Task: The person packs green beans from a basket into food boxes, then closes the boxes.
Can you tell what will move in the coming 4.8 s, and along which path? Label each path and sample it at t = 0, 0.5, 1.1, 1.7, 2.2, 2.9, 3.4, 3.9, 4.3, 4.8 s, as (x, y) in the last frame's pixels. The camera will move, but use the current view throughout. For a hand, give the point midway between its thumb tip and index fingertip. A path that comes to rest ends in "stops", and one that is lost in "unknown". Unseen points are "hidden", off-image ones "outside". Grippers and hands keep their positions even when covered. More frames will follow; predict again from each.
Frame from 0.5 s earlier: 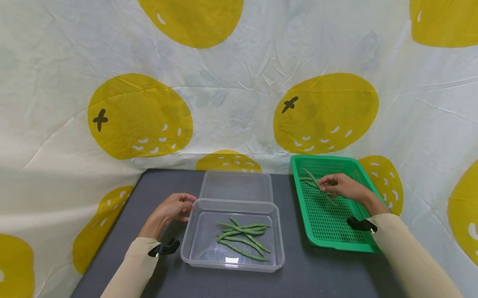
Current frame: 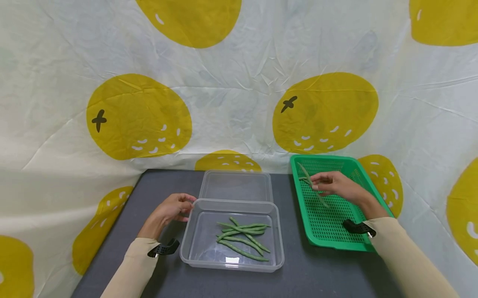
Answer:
green bean: (313, 185) (304, 188) (287, 194) (270, 207) (259, 215) (246, 236) stops
right hand: (317, 185) (308, 188) (292, 195) (273, 205) (261, 214) (266, 211) (278, 202) (297, 189) (308, 182) (319, 182)

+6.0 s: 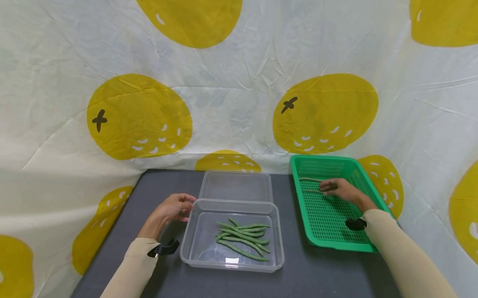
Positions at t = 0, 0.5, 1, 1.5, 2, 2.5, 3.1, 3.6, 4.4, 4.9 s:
green bean: (328, 192) (326, 200) (326, 198) (320, 191) (316, 189) (307, 189) (297, 193) (287, 195) (269, 209) (260, 212)
right hand: (328, 190) (328, 198) (328, 196) (324, 189) (319, 186) (311, 188) (299, 190) (288, 193) (269, 208) (260, 212)

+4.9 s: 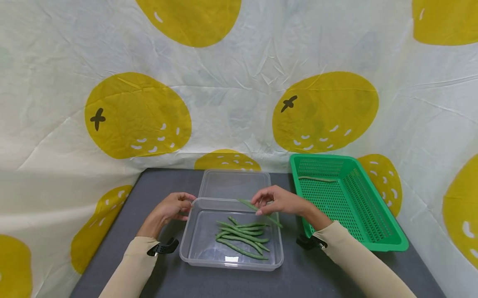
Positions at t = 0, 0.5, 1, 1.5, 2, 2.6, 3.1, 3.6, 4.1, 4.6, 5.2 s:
green bean: (261, 211) (257, 231) stops
green bean: (317, 179) (317, 179) (317, 179) (317, 179) (317, 179) (317, 179) (317, 179) (318, 184) (319, 193) (317, 187) (313, 186)
right hand: (260, 211) (261, 210) (280, 199) (300, 188) (310, 182) (315, 179) (315, 179) (318, 183) (321, 191) (321, 186) (318, 184)

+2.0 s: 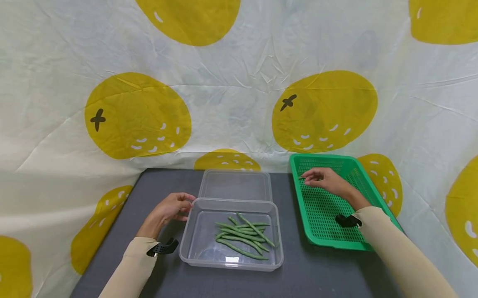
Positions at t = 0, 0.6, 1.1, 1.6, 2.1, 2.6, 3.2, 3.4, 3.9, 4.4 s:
green bean: (317, 179) (317, 179) (317, 179) (318, 183) (319, 192) (317, 186) (313, 184) (311, 184) (302, 191) (289, 195)
right hand: (310, 181) (315, 178) (315, 179) (318, 182) (321, 191) (321, 186) (317, 183) (315, 183) (306, 188) (292, 194)

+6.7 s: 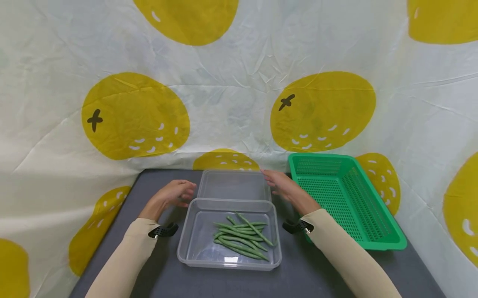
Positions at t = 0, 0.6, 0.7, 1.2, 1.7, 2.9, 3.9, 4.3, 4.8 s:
translucent plastic lid: (235, 187) (234, 188) (234, 187) (233, 181) (233, 177) (231, 183) (231, 206) (229, 220) (230, 229)
left hand: (199, 187) (200, 178) (200, 178) (199, 176) (199, 173) (194, 182) (193, 195) (193, 203) (195, 210)
right hand: (268, 172) (271, 177) (269, 178) (274, 173) (275, 172) (279, 183) (275, 185) (273, 199) (275, 208)

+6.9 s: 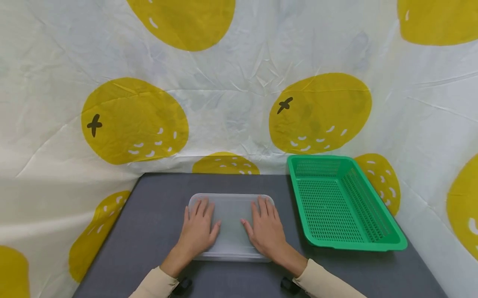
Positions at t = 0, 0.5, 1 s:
left hand: (219, 214) (229, 215) (230, 213)
right hand: (253, 212) (240, 219) (236, 216)

